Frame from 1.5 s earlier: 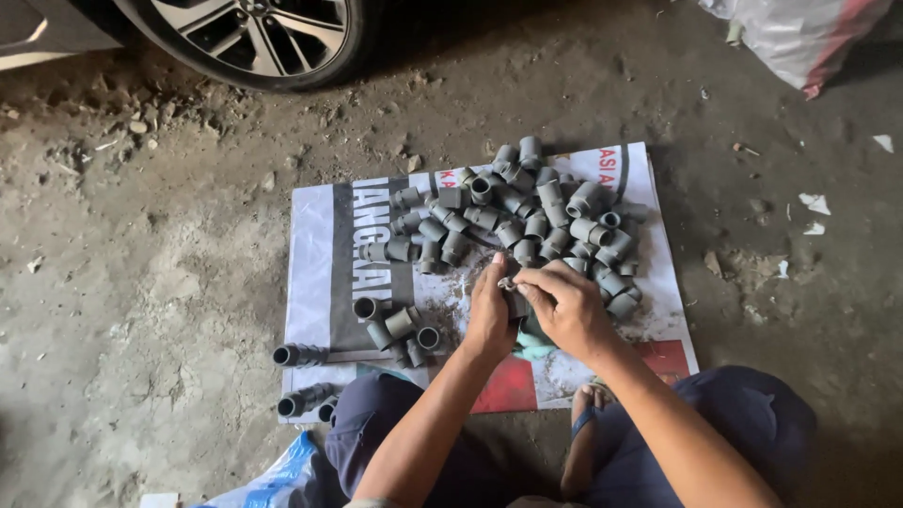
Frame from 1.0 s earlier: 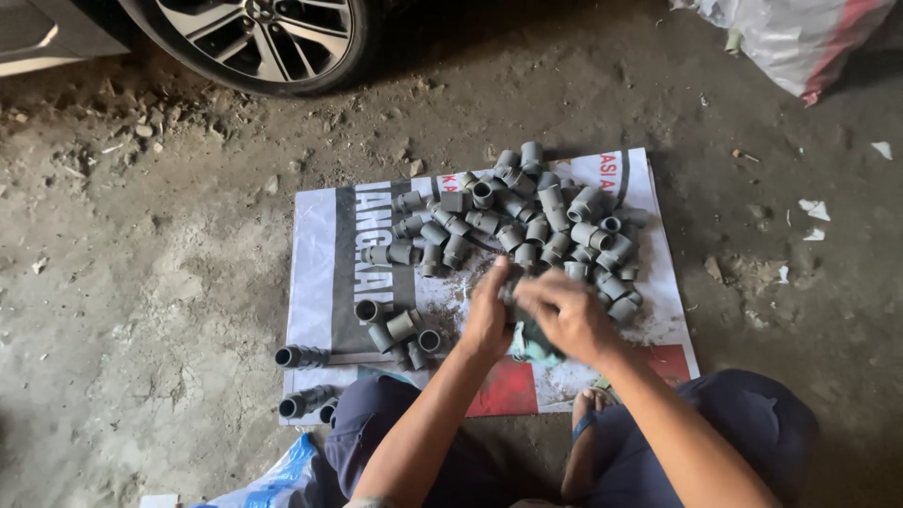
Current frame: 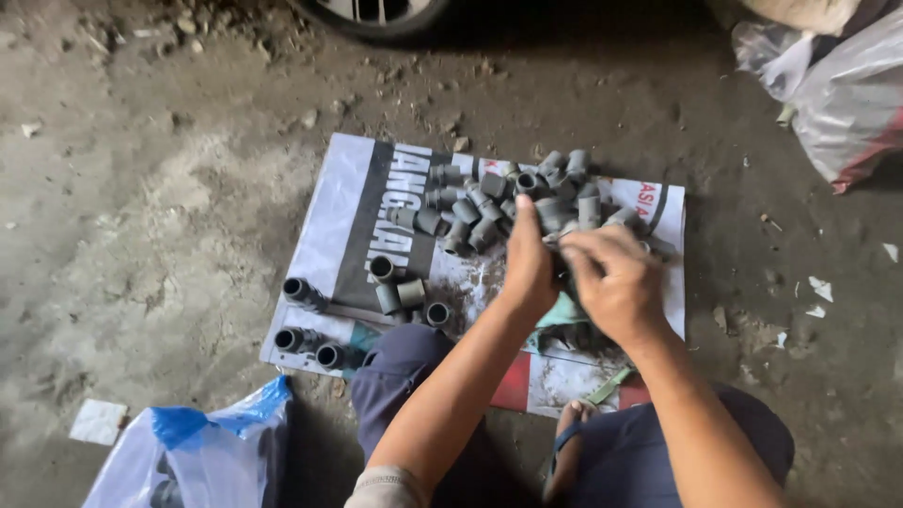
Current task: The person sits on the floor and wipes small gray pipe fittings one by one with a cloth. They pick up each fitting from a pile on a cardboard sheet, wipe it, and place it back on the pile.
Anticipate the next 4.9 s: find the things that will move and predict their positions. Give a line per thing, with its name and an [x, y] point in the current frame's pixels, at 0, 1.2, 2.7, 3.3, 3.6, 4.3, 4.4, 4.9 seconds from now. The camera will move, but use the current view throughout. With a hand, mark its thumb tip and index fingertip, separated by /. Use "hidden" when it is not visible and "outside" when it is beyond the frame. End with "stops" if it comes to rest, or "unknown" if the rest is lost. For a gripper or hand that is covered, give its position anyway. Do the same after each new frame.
large gray threaded pipe fitting: [555, 262] [521, 236] [549, 268] [545, 242] [558, 243] [565, 255] [577, 251] [586, 257]
teal and gray cloth: [564, 319] [572, 310] [564, 320] [580, 317] [592, 300] [600, 255] [612, 247] [658, 258]
left hand: [524, 190]/[553, 203] [489, 198]/[530, 214] [538, 225]/[541, 245] [530, 207]/[544, 222] [540, 208]/[549, 218] [582, 259]/[557, 239] [593, 264]/[564, 240] [595, 277]/[588, 230]
right hand: [567, 241]/[565, 236] [592, 267]/[584, 260] [561, 264]/[558, 261] [597, 275]/[592, 268] [625, 268]/[629, 224] [588, 259]/[607, 249] [606, 256]/[619, 264] [699, 232]/[676, 213]

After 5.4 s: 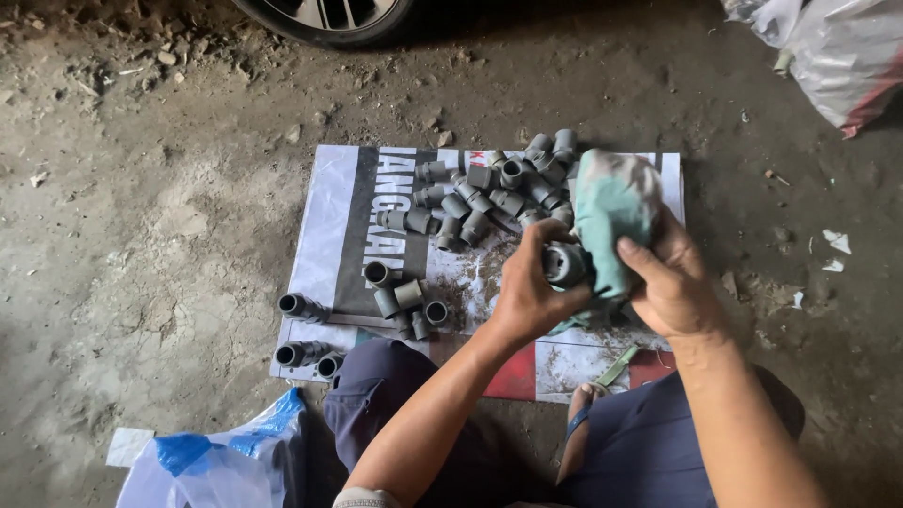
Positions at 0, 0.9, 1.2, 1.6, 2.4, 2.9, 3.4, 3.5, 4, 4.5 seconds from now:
large gray threaded pipe fitting: [564, 264] hidden hidden hidden [540, 233] [544, 242] [546, 250] [546, 251] [548, 258] hidden
teal and gray cloth: [612, 226] [571, 256] [543, 284] [566, 278] [623, 254] [608, 249] [556, 251] [553, 247] [577, 252] [556, 236]
left hand: [594, 286]/[574, 233] [583, 294]/[562, 292] [586, 304]/[556, 294] [562, 284]/[551, 277] [572, 236]/[573, 215] [591, 255]/[564, 228] [559, 278]/[532, 256] [558, 278]/[536, 257] [565, 276]/[534, 259] [566, 271]/[543, 259]
right hand: [612, 238]/[615, 198] [551, 293]/[580, 262] [543, 305]/[566, 297] [569, 253]/[583, 269] [652, 217]/[635, 197] [609, 225]/[619, 195] [560, 267]/[554, 230] [565, 267]/[550, 233] [567, 257]/[574, 222] [548, 261]/[581, 211]

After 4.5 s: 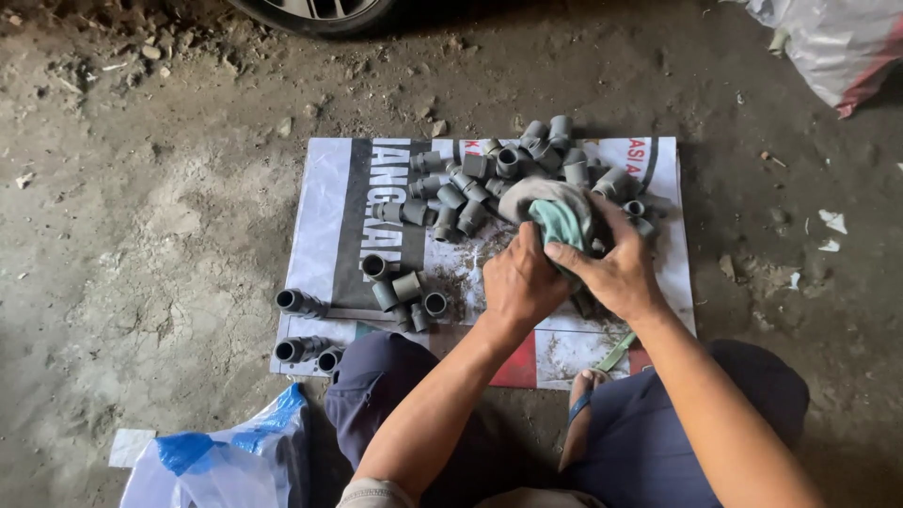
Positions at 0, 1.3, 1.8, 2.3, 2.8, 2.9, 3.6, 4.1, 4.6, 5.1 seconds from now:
large gray threaded pipe fitting: hidden [519, 219] [515, 233] [489, 217] [507, 224] [502, 220] [552, 234] [551, 251] [569, 239] [568, 251]
teal and gray cloth: [553, 220] [604, 253] [570, 304] [572, 251] [593, 260] [578, 275] [583, 280] [572, 290] [617, 278] [606, 263]
left hand: [564, 255]/[540, 244] [532, 212]/[555, 204] [533, 245]/[542, 238] [505, 210]/[518, 214] [533, 228]/[534, 234] [529, 220]/[533, 229] [561, 246]/[570, 203] [543, 219]/[543, 247] [585, 263]/[560, 221] [580, 288]/[567, 220]
right hand: [545, 245]/[578, 194] [641, 227]/[634, 189] [600, 296]/[594, 253] [613, 229]/[606, 232] [638, 210]/[624, 241] [595, 253]/[595, 274] [549, 263]/[564, 267] [550, 278]/[564, 240] [648, 220]/[625, 217] [582, 245]/[599, 233]

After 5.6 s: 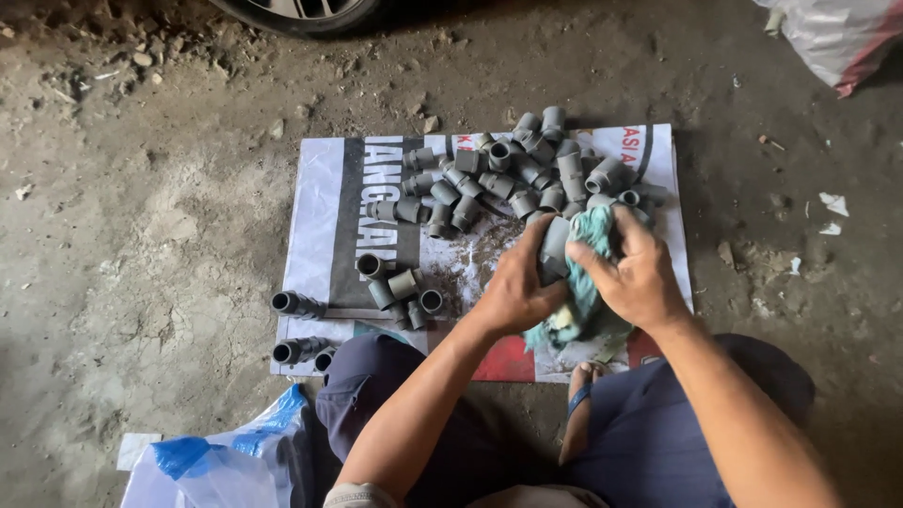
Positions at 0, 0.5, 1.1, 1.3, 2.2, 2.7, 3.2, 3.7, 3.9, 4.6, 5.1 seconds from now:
large gray threaded pipe fitting: [556, 250] [562, 248] [568, 245] [563, 244] [564, 255] [567, 251] [567, 252] [546, 236] [547, 232] [542, 229] [559, 260]
teal and gray cloth: [586, 275] [599, 258] [617, 276] [606, 265] [597, 280] [598, 271] [591, 279] [557, 270] [560, 266] [590, 267] [583, 260]
left hand: [572, 290]/[566, 218] [581, 289]/[568, 220] [596, 283]/[583, 214] [590, 281]/[572, 211] [576, 286]/[566, 221] [566, 288]/[562, 224] [561, 278]/[563, 221] [550, 271]/[538, 211] [560, 265]/[542, 208] [569, 261]/[553, 209] [576, 291]/[571, 231]
right hand: [569, 244]/[591, 228] [576, 229]/[596, 221] [612, 207]/[620, 236] [577, 249]/[599, 232] [581, 248]/[610, 246] [573, 255]/[598, 251] [569, 260]/[594, 246] [555, 262]/[559, 260] [549, 246]/[566, 259] [609, 235]/[601, 236] [582, 243]/[590, 232]

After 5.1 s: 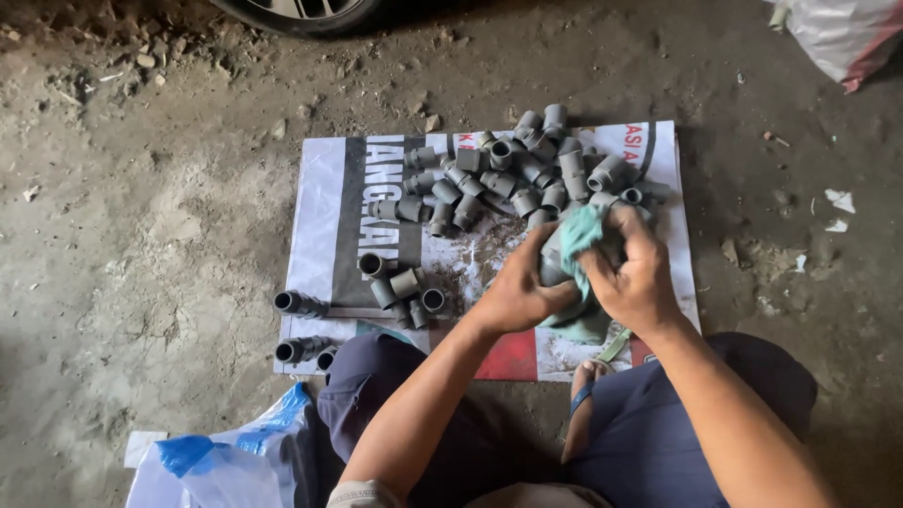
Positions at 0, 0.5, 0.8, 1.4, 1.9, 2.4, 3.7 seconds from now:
large gray threaded pipe fitting: [557, 257] [549, 255] [544, 253] [539, 259] [553, 251] [536, 226] [571, 251]
teal and gray cloth: [581, 257] [577, 270] [567, 283] [571, 291] [593, 302] [585, 275] [621, 240]
left hand: [575, 288]/[569, 227] [566, 293]/[566, 222] [560, 289]/[570, 227] [555, 299]/[567, 243] [554, 281]/[567, 262] [539, 230]/[544, 203] [587, 279]/[563, 230]
right hand: [580, 240]/[589, 228] [558, 239]/[579, 223] [545, 268]/[556, 243] [569, 277]/[577, 252] [618, 258]/[601, 255] [602, 220]/[627, 215] [634, 208]/[630, 208]

